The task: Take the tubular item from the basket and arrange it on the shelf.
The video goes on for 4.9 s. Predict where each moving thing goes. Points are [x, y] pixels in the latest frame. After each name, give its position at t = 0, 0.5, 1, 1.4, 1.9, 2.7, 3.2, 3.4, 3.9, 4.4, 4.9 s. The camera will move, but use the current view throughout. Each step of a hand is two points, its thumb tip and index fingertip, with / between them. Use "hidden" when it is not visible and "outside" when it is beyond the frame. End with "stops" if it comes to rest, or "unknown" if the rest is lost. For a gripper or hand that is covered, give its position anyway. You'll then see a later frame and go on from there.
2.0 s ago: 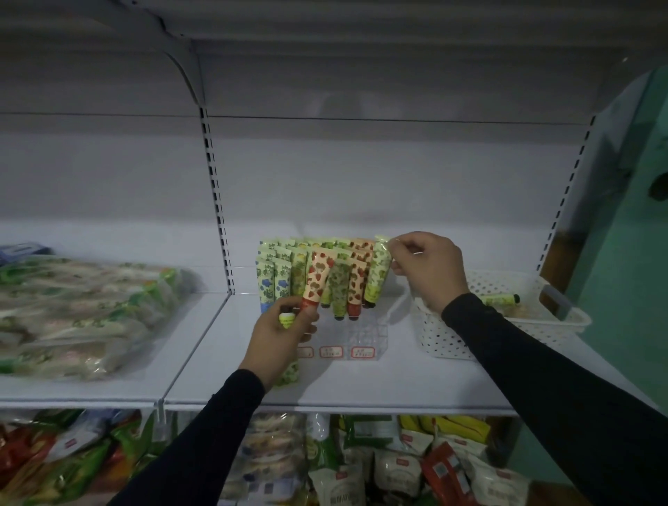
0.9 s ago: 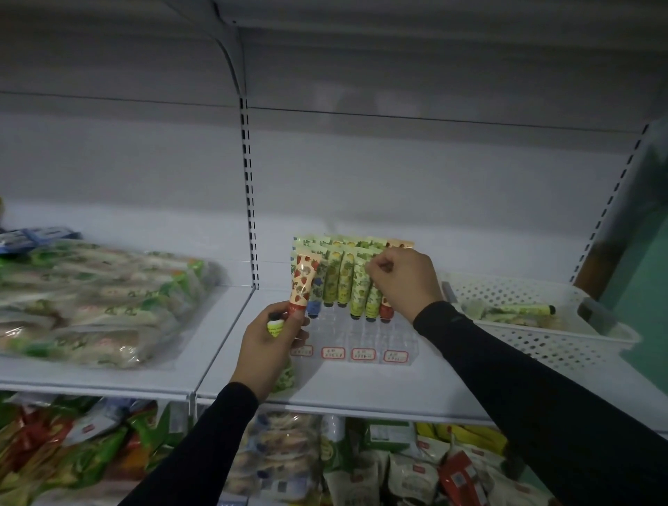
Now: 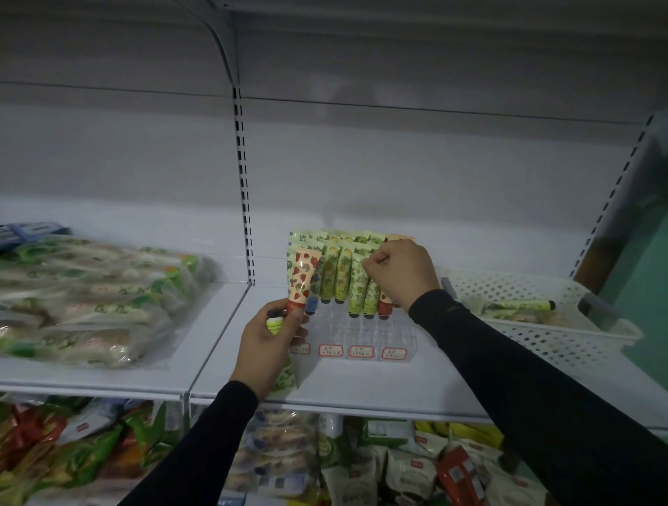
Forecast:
green leaf-patterned tube: [372, 292] [374, 292] [375, 292] [378, 287] [387, 286] [405, 284] stops
peach tube with red pattern: [302, 278] [302, 278] [303, 278] [305, 277] [372, 285] [412, 283] [406, 287] [405, 287] [406, 288] [402, 308] [402, 308]
green leaf-patterned tube: [281, 356] [281, 356] [281, 356] [282, 355] [330, 354] [322, 328] [321, 334] [320, 333] [320, 332] [342, 323] [387, 296]
left hand: [297, 309]/[298, 304] [298, 308]/[298, 304] [298, 307]/[298, 305] [301, 307]/[302, 305] [362, 311]/[357, 303] [322, 329]/[330, 304] [314, 343]/[328, 318] [315, 342]/[329, 317] [317, 338]/[327, 311] [352, 301]/[342, 281] [369, 307]/[357, 303]
right hand: [368, 258]/[371, 271] [364, 259]/[372, 272] [362, 258]/[383, 276] [369, 240]/[384, 265] [390, 261]/[386, 266] [426, 255]/[419, 265] [414, 259]/[415, 271] [411, 259]/[412, 271] [410, 262]/[411, 274] [423, 257]/[419, 279] [406, 283]/[403, 285]

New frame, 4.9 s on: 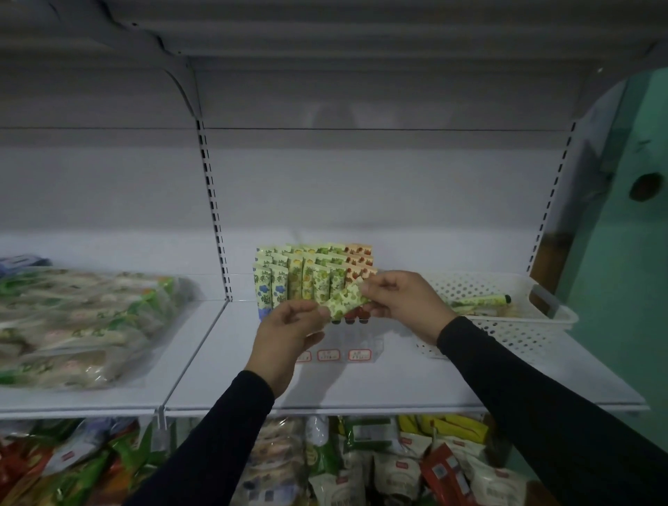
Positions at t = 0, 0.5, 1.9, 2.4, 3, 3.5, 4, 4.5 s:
left hand: [327, 312]/[317, 309] [330, 317]/[329, 309] [304, 363]/[287, 341] stops
right hand: [359, 287]/[358, 290] [351, 281]/[349, 285] [342, 278]/[344, 287] [342, 278]/[345, 287] [339, 280]/[342, 290] [342, 280]/[346, 288] [341, 281]/[350, 293] [361, 264]/[375, 293]

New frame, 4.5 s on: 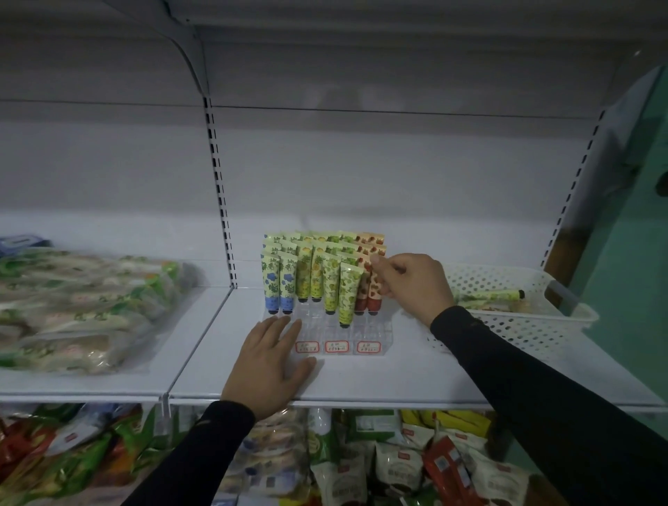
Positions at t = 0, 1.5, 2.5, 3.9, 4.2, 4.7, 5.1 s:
green leaf-patterned tube: hidden hidden [517, 239] [351, 292] [333, 288] [328, 293] [329, 293]
yellow-green tube with black cap: [495, 295] [487, 298] [468, 245] [251, 332] [240, 332] [243, 336] [251, 340]
left hand: [313, 353]/[296, 328] [483, 304]/[467, 300] [458, 231]/[462, 240] [265, 314]/[252, 302] [252, 316]/[236, 305] [258, 317]/[246, 312] [264, 322]/[257, 316]
right hand: [374, 254]/[387, 284] [497, 299]/[486, 287] [518, 235]/[518, 225] [367, 267]/[368, 264] [347, 266]/[344, 269] [336, 265]/[336, 269] [334, 260]/[340, 275]

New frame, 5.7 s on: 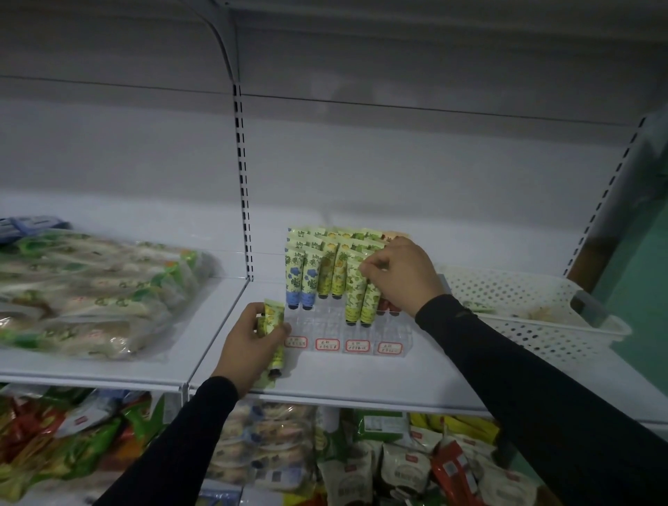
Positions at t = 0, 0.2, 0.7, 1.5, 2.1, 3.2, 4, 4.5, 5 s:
yellow-green tube with black cap: [274, 338] [276, 339] [278, 339] [277, 340] [278, 340] [332, 337] [343, 298] [336, 266] [328, 268]
yellow-green tube with black cap: hidden hidden hidden hidden hidden [308, 326] [293, 360] [260, 340] [266, 345]
left hand: [287, 320]/[282, 314] [287, 322]/[282, 316] [289, 324]/[284, 314] [289, 323]/[284, 317] [289, 323]/[284, 315] [347, 316]/[325, 272] [326, 329]/[325, 317] [284, 310]/[276, 296] [288, 316]/[280, 305]
right hand: [361, 262]/[361, 269] [364, 262]/[366, 273] [363, 262]/[367, 274] [385, 255]/[380, 259] [386, 261]/[386, 273] [341, 285]/[338, 293] [359, 262]/[355, 267] [357, 233]/[358, 251] [341, 235]/[344, 250]

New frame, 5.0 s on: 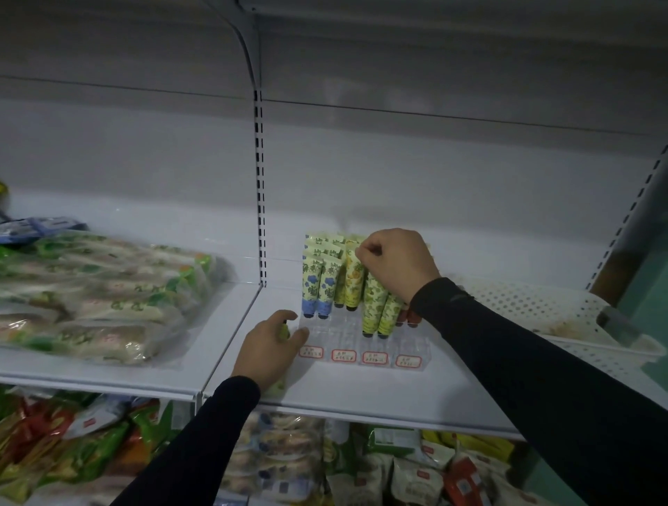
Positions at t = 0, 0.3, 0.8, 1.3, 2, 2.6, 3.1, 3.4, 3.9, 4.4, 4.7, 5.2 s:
yellow-green tube with black cap: [355, 280] [355, 285] [357, 287] [358, 288] [359, 290] [359, 306] stops
yellow-green tube with black cap: [281, 355] [280, 355] [280, 356] [280, 356] [281, 357] [280, 354] [300, 333] [322, 314] [352, 293] [362, 267] [353, 258] [347, 278]
left hand: [304, 325]/[296, 313] [302, 326]/[298, 318] [301, 326]/[296, 318] [301, 326]/[297, 319] [301, 327]/[298, 319] [295, 327]/[299, 316] [318, 304]/[305, 283] [317, 274]/[304, 268] [344, 315]/[344, 316] [311, 316]/[296, 300] [316, 284]/[301, 245] [302, 296]/[325, 255]
right hand: [361, 244]/[364, 259] [361, 251]/[363, 267] [365, 256]/[375, 273] [368, 258]/[378, 272] [367, 260]/[382, 268] [366, 239]/[381, 255] [358, 271]/[358, 287] [337, 332]/[345, 347] [366, 264]/[366, 274] [379, 233]/[380, 251] [373, 227]/[372, 244] [358, 244]/[364, 263]

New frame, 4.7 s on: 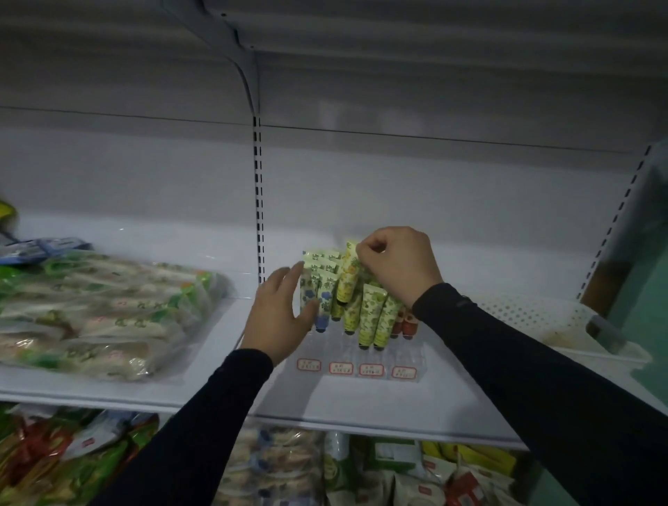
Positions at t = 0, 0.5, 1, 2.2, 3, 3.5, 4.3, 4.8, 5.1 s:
yellow-green tube with black cap: [348, 273] [342, 292] [339, 298] stops
left hand: [313, 298]/[298, 261] [299, 310]/[321, 270] [311, 302]/[314, 258] [304, 312]/[328, 267] stops
right hand: [366, 243]/[365, 259] [352, 259]/[358, 278] [352, 274]/[358, 295] [348, 274]/[353, 291] [341, 288]/[342, 260] [342, 296]/[342, 264] [346, 312]/[347, 282] [345, 270]/[344, 273] [346, 270]/[355, 287]

